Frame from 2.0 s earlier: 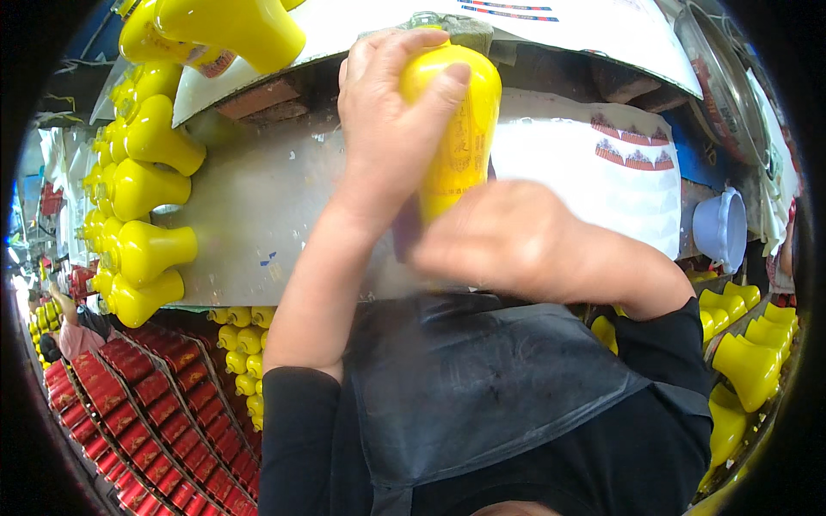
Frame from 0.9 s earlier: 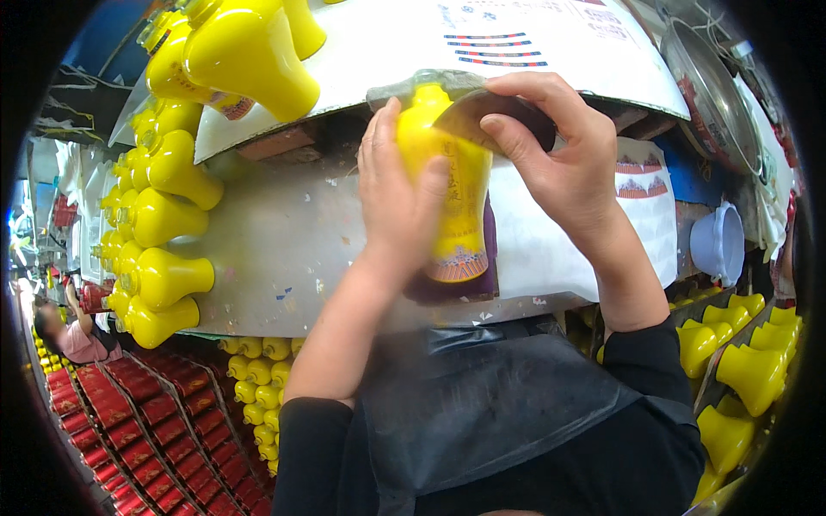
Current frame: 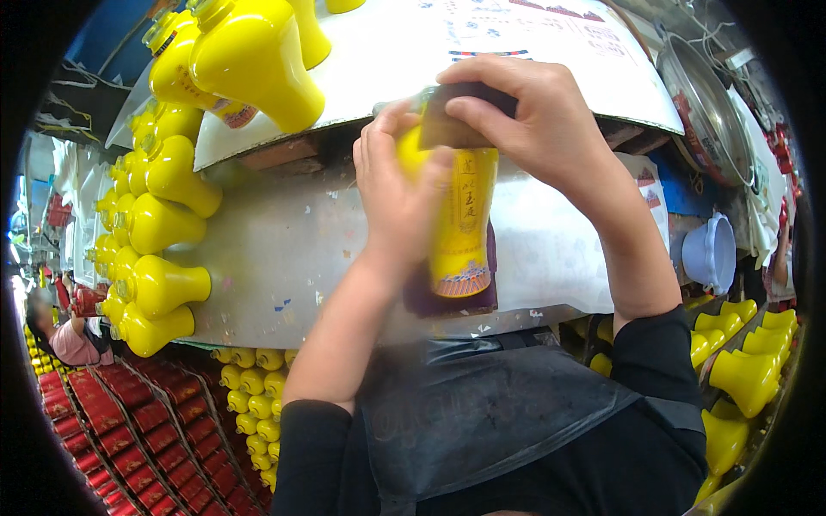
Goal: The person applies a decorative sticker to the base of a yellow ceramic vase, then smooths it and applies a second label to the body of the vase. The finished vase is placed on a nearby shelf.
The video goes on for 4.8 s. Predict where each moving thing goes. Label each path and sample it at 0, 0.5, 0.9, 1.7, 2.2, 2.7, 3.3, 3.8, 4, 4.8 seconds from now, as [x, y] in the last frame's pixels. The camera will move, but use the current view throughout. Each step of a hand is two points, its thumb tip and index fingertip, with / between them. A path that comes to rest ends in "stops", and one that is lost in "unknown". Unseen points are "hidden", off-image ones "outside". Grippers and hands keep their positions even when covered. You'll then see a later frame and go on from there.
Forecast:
yellow ceramic vase: [454, 196] [453, 197] [447, 189] [438, 194] [435, 187] [420, 186] [424, 191] [434, 205] [438, 205] [449, 200]
dark brown flat scraper: [462, 119] [500, 132] [498, 143] [493, 159] [499, 220] [525, 233] [610, 162] [549, 83] [528, 81] [511, 57]
left hand: [438, 147]/[409, 109] [429, 121]/[414, 101] [396, 121]/[410, 109] [447, 244]/[381, 180] [448, 271]/[400, 204] [439, 267]/[394, 208] [418, 201]/[379, 155] [427, 217]/[393, 164] [429, 222]/[391, 163] [440, 222]/[400, 160]
right hand: [460, 101]/[449, 75] [496, 149]/[487, 133] [451, 301]/[437, 289] [502, 166]/[509, 136] [494, 225]/[514, 221] [535, 232]/[535, 206] [607, 107]/[603, 106] [533, 41]/[524, 25] [503, 42]/[495, 31] [493, 25]/[497, 25]

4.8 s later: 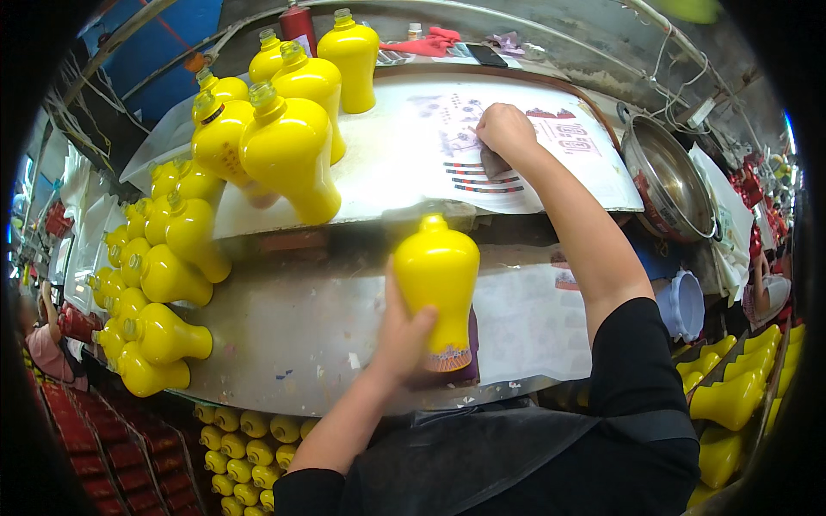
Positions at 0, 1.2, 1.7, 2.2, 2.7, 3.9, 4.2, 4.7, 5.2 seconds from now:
dark brown flat scraper: [494, 160] [542, 358] [506, 320] [494, 301] [489, 312] [495, 339] [484, 343] [499, 357] [490, 366]
lotus flower decal: [461, 137] [497, 372] [461, 315] [447, 295] [450, 294] [446, 291] [445, 292] [444, 296] [443, 298]
left hand: [431, 309]/[398, 255] [479, 324]/[459, 319] [448, 299]/[417, 309] [439, 300]/[383, 257] [444, 306]/[386, 251] [449, 302]/[408, 226] [454, 303]/[425, 239] [418, 307]/[376, 243] [401, 312]/[389, 256]
right hand: [481, 130]/[484, 130] [484, 316]/[484, 309] [455, 275]/[441, 254] [442, 242]/[453, 216] [435, 258]/[453, 225] [452, 283]/[462, 230] [450, 294]/[471, 234] [460, 301]/[474, 241] [463, 301]/[479, 244]

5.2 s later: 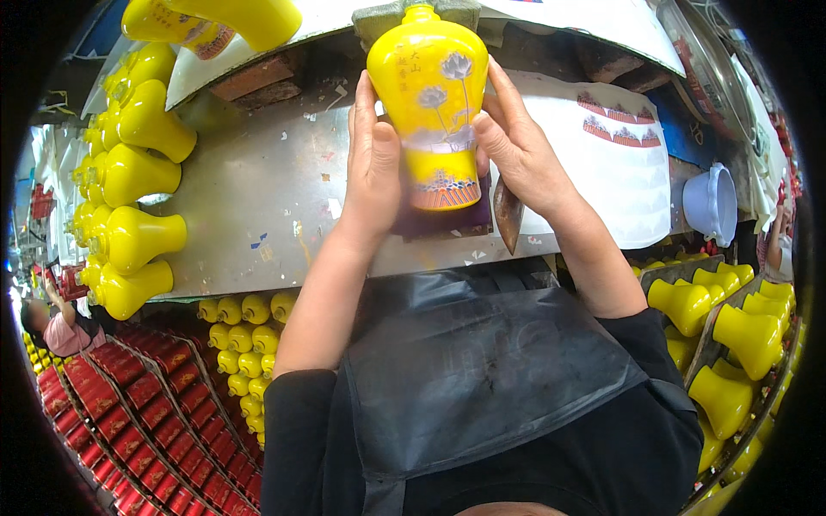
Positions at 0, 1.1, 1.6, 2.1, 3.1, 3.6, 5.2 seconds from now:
dark brown flat scraper: [507, 213] [532, 272] [581, 251] [666, 219] [719, 202] [656, 192] [511, 131]
lotus flower decal: [438, 99] [439, 121] [515, 194] [632, 135] [732, 148] [589, 122] [442, 106]
left hand: [379, 127]/[367, 72] [371, 134]/[421, 118] [493, 188]/[503, 139] [410, 128]/[380, 68] [423, 104]/[374, 58] [429, 112]/[367, 60] [453, 132]/[352, 50]
right hand: [468, 121]/[488, 59] [475, 165]/[473, 166] [544, 129]/[483, 169] [670, 137]/[667, 132] [737, 151]/[739, 147] [631, 103]/[620, 91] [423, 37]/[455, 17]

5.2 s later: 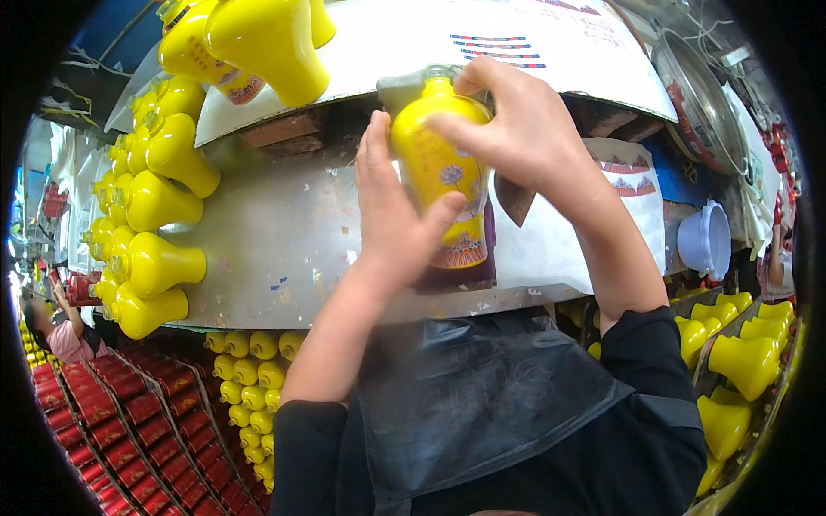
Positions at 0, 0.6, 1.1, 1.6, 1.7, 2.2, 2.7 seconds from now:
dark brown flat scraper: [514, 196] [508, 210] [530, 309] [520, 311] [510, 313] stops
lotus flower decal: [454, 174] [458, 170] [456, 163] [465, 162] stops
left hand: [463, 197]/[376, 117] [458, 178]/[438, 110] [419, 225]/[402, 172] [435, 244]/[416, 183] [437, 242]/[414, 182] [446, 239]/[413, 183] [438, 236]/[414, 180]
right hand: [440, 111]/[467, 87] [460, 128]/[467, 96] [485, 236]/[485, 179] [474, 235]/[472, 184] [472, 235]/[471, 185] [462, 232]/[472, 185] [463, 233]/[472, 182]

